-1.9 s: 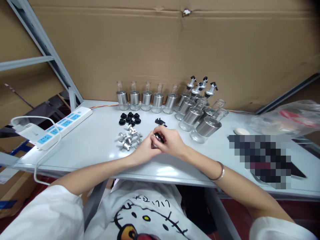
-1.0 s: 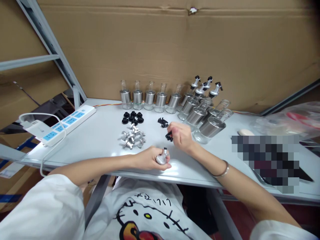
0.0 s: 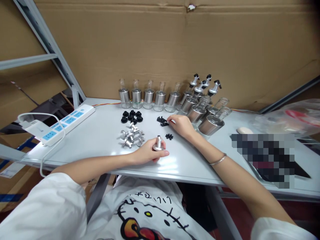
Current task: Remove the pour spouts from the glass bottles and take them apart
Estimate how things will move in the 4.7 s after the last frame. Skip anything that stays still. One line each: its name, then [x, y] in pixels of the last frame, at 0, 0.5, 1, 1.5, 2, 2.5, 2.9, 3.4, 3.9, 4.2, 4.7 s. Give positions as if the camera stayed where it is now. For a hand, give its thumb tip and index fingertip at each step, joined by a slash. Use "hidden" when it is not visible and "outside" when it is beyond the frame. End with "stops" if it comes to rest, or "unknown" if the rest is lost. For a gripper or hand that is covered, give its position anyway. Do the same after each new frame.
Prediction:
silver pour spout body: [158, 145] [159, 145] [159, 145] [158, 141] [158, 141] [158, 136] [159, 139] [159, 140] [158, 139] stops
black ribbed spout stopper: hidden hidden hidden [156, 147] [157, 146] [155, 140] [158, 144] [157, 144] [155, 143] [154, 142] [152, 141]
left hand: [170, 154]/[164, 150] [170, 154]/[164, 150] [170, 154]/[163, 150] [167, 151]/[158, 142] [168, 149]/[158, 142] [165, 141]/[163, 140] [168, 145]/[163, 145] [167, 146]/[160, 144] [157, 131]/[160, 139] [158, 132]/[158, 142] [164, 144]/[154, 139]
right hand: [170, 121]/[166, 122] [167, 125]/[164, 122] [166, 127]/[162, 123] [168, 127]/[163, 118] [169, 124]/[163, 117] [163, 131]/[161, 133] [163, 131]/[167, 139] [161, 130]/[171, 137] [163, 128]/[163, 136] [162, 132]/[165, 139] [162, 133]/[171, 140]

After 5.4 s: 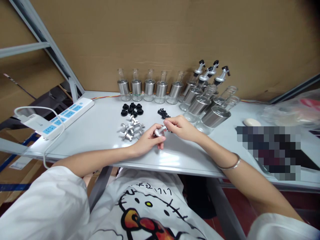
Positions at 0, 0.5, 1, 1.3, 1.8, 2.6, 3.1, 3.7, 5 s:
small black nozzle tip: hidden hidden hidden [176, 113] [172, 117] [168, 129] stops
left hand: [167, 138]/[164, 133] [167, 134]/[163, 135] [168, 134]/[165, 135] [166, 132]/[162, 131] stops
right hand: [163, 122]/[171, 132] [162, 121]/[167, 129] [159, 118]/[172, 129] [169, 107]/[179, 118] [172, 119]/[173, 122] [170, 126]/[171, 128] [174, 127]/[170, 128] [174, 126]/[173, 126] [177, 131]/[176, 127]

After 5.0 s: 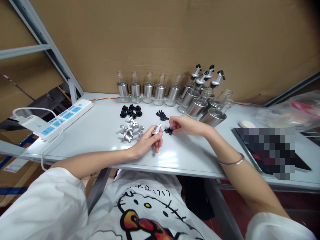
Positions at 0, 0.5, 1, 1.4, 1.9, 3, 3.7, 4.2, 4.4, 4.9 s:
silver pour spout body: [157, 129] [157, 130] [157, 129] [161, 138] [164, 139] [162, 147] [151, 142] [147, 138] [145, 137] [144, 138]
black ribbed spout stopper: hidden hidden hidden [157, 140] [157, 138] [137, 131] [121, 106] [124, 108] stops
left hand: [164, 132]/[161, 134] [165, 132]/[161, 134] [164, 133]/[161, 134] [169, 146]/[166, 141] [165, 141]/[154, 141] [138, 127]/[129, 133] [120, 110]/[118, 111] [120, 110]/[120, 112] [120, 111]/[121, 111] [121, 112]/[124, 109]
right hand: [175, 133]/[175, 129] [172, 136]/[165, 129] [166, 132]/[163, 128] [158, 132]/[170, 137] [165, 134]/[176, 145] [164, 151]/[159, 149] [156, 142]/[155, 143] [157, 152]/[151, 146] [155, 154]/[148, 146] [155, 153]/[147, 144]

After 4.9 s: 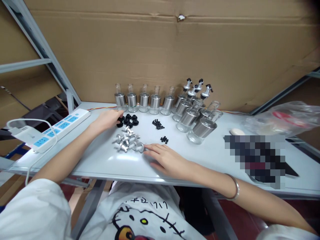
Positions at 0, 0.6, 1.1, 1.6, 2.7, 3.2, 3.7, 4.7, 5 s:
black ribbed spout stopper: [121, 119] [122, 119] [116, 118] [116, 118] [110, 117] [113, 118] [116, 121] stops
glass bottle with steel sleeve: [179, 103] [179, 103] [179, 103] [179, 103] [179, 102] [188, 76] [179, 135] [161, 165] [161, 166]
silver pour spout body: [187, 85] [187, 85] [187, 85] [187, 85] [189, 82] [201, 51] [194, 106] [167, 149] [167, 152]
black spout lever cap: [190, 81] [190, 81] [190, 81] [190, 81] [189, 79] [207, 38] [201, 92] [175, 145] [174, 148]
left hand: [118, 122]/[121, 118] [120, 120]/[122, 119] [123, 107]/[124, 99] [139, 98]/[139, 85] [115, 116]/[114, 114] [116, 116]/[113, 118] [121, 111]/[118, 111] [161, 186]/[170, 166] [160, 187]/[169, 169]
right hand: [152, 163]/[143, 154] [155, 164]/[147, 159] [163, 157]/[156, 150] [186, 105]/[189, 93] [182, 89]/[186, 87] [206, 46]/[207, 42] [192, 98]/[193, 101] [178, 167]/[168, 131] [176, 167]/[173, 134]

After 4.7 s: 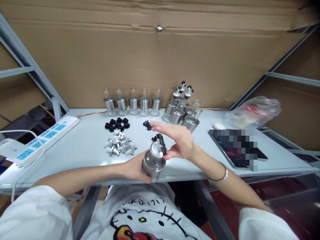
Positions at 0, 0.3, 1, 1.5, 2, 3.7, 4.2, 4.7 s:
silver pour spout body: [157, 148] [157, 150] [158, 151] [158, 151] [158, 151] [151, 152] [149, 147] [147, 134]
black spout lever cap: [162, 143] [161, 146] [163, 149] [162, 148] [162, 145] [155, 146] [154, 146] [147, 123]
left hand: [152, 183]/[160, 163] [152, 185]/[160, 166] [151, 186]/[161, 167] [152, 186]/[162, 166] [152, 187]/[161, 166] [146, 179]/[154, 168] [149, 181]/[156, 168] unknown
right hand: [163, 161]/[152, 130] [161, 161]/[158, 133] [154, 164]/[156, 141] [154, 156]/[155, 140] [159, 150]/[154, 139] [141, 161]/[145, 153] [143, 154]/[147, 149] [143, 124]/[148, 140]

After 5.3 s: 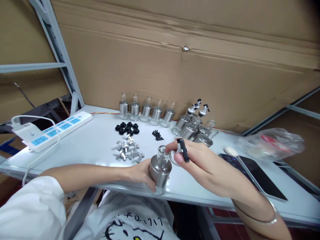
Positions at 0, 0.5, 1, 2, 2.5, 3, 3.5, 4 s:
glass bottle with steel sleeve: [159, 172] [162, 168] [193, 83] [176, 119] stops
silver pour spout body: [177, 153] [183, 150] [219, 63] [183, 98] [169, 111] [162, 158] [156, 169] [156, 174]
black spout lever cap: [183, 150] [175, 151] [212, 61] [179, 101] [165, 110] [164, 155] [161, 165] [161, 169]
left hand: [158, 196]/[166, 176] [165, 188]/[167, 155] [165, 163]/[164, 156] [164, 165]/[165, 159] [167, 169]/[165, 160] [168, 174]/[161, 167] [167, 186]/[155, 176] [166, 189]/[151, 180]
right hand: [172, 156]/[168, 161] [178, 151]/[183, 156] [212, 61]/[210, 65] [185, 101]/[184, 101] [163, 110]/[165, 110] [153, 157]/[160, 155] [150, 179]/[157, 163] [158, 177]/[164, 165]

